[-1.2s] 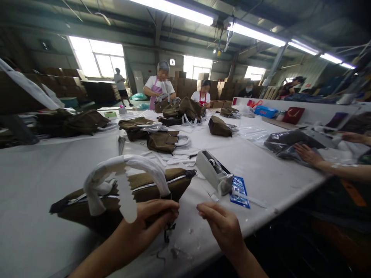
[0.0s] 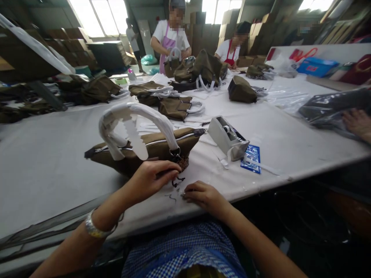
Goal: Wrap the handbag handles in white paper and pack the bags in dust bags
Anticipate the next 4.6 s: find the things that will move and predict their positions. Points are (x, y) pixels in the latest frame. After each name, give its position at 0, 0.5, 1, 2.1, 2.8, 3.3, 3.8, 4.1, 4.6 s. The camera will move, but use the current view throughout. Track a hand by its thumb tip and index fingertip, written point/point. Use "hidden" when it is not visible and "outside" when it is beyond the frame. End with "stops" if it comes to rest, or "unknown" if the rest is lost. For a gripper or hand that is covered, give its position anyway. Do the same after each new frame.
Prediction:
left hand: (177, 173)/(181, 171) (203, 233)/(198, 235) (199, 203)/(196, 221) (168, 163)/(171, 159) (171, 162)/(172, 156) (170, 159)/(172, 155) (167, 157)/(172, 151) (165, 151)/(169, 146) (164, 151)/(168, 147)
right hand: (187, 201)/(181, 198) (189, 197)/(183, 196) (189, 201)/(183, 200) (180, 159)/(180, 153) (182, 157)/(179, 157) (181, 156)/(182, 154) (177, 155)/(177, 149) (177, 151)/(177, 147) (184, 152)/(180, 148)

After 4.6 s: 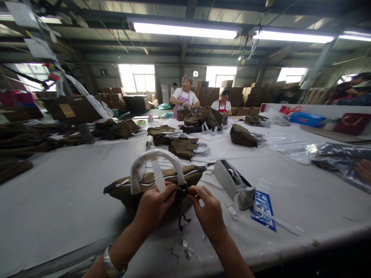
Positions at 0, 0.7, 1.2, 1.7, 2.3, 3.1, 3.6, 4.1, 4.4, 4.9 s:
left hand: (173, 191)/(177, 187) (177, 187)/(175, 188) (185, 196)/(192, 195) (185, 197)/(189, 195) (186, 200)/(187, 192) (188, 202)/(189, 197) (189, 203)/(190, 195) (189, 203)/(190, 194) (187, 204)/(189, 197) (180, 200)/(180, 188)
right hand: (191, 194)/(188, 190) (203, 199)/(201, 197) (204, 199)/(201, 196) (197, 198)/(195, 190) (195, 199)/(195, 197) (196, 200)/(195, 195) (193, 200)/(193, 196) (192, 202)/(192, 201) (192, 202)/(190, 205) (197, 200)/(195, 195)

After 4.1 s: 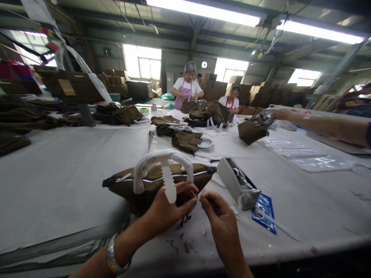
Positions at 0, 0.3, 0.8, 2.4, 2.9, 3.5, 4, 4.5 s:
brown flower charm with black cords: (191, 206) (191, 207) (192, 201) (177, 193) (178, 186) (178, 179) (178, 180) (181, 186)
white tissue paper sheet: hidden hidden hidden hidden (229, 150) (239, 194) (189, 220) (205, 221)
left hand: (197, 201)/(199, 191) (195, 202)/(197, 195) (188, 196)/(188, 184) (176, 188)/(175, 185) unknown
right hand: (200, 199)/(200, 199) (200, 200)/(198, 202) (205, 198)/(202, 192) (229, 145)/(226, 145) (223, 153)/(223, 153) (237, 177)/(242, 189) (196, 193)/(198, 181) (218, 219)/(210, 211)

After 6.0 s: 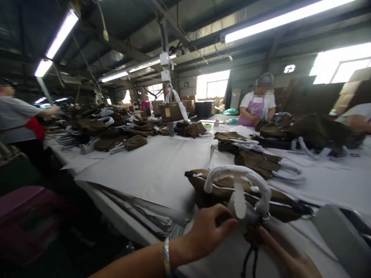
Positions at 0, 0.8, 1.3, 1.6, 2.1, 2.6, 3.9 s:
brown flower charm with black cords: (254, 234) (254, 226) (249, 223) hidden hidden hidden hidden
white tissue paper sheet: (261, 249) (255, 260) (253, 239) (250, 233) (252, 235) (243, 244) (240, 241)
left hand: (237, 224)/(235, 222) (252, 230)/(248, 216) (253, 230)/(249, 206) (240, 227)/(243, 202) (258, 248)/(251, 210) (258, 232)/(252, 225) (254, 228)/(248, 223)
right hand: (262, 235)/(256, 220) (299, 236)/(266, 222) (256, 226)/(254, 223) (256, 219)/(257, 239) (258, 221)/(259, 241) (297, 231)/(287, 228) outside

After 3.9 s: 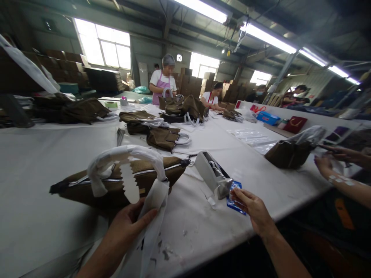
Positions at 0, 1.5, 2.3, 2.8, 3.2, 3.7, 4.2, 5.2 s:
white tissue paper sheet: (150, 228) (148, 227) (147, 230) (152, 218) (145, 230) (146, 225) (147, 223) (145, 229)
piece of clear tape: (232, 193) (164, 199) hidden hidden hidden hidden hidden hidden
piece of clear tape: hidden hidden hidden hidden hidden hidden (232, 192) (143, 238)
left hand: (159, 207)/(157, 200) (152, 214)/(160, 204) (159, 205)/(160, 201) (163, 202)/(159, 200) (142, 240)/(144, 226) (144, 234)/(144, 218) (143, 234)/(145, 219) (143, 241)/(144, 222)
right hand: (233, 188)/(231, 190) (164, 195)/(169, 212) (153, 232)/(156, 218) (144, 246)/(146, 246) (148, 235)/(145, 236) (224, 171)/(223, 176) (235, 185)/(233, 185) (143, 234)/(145, 247)

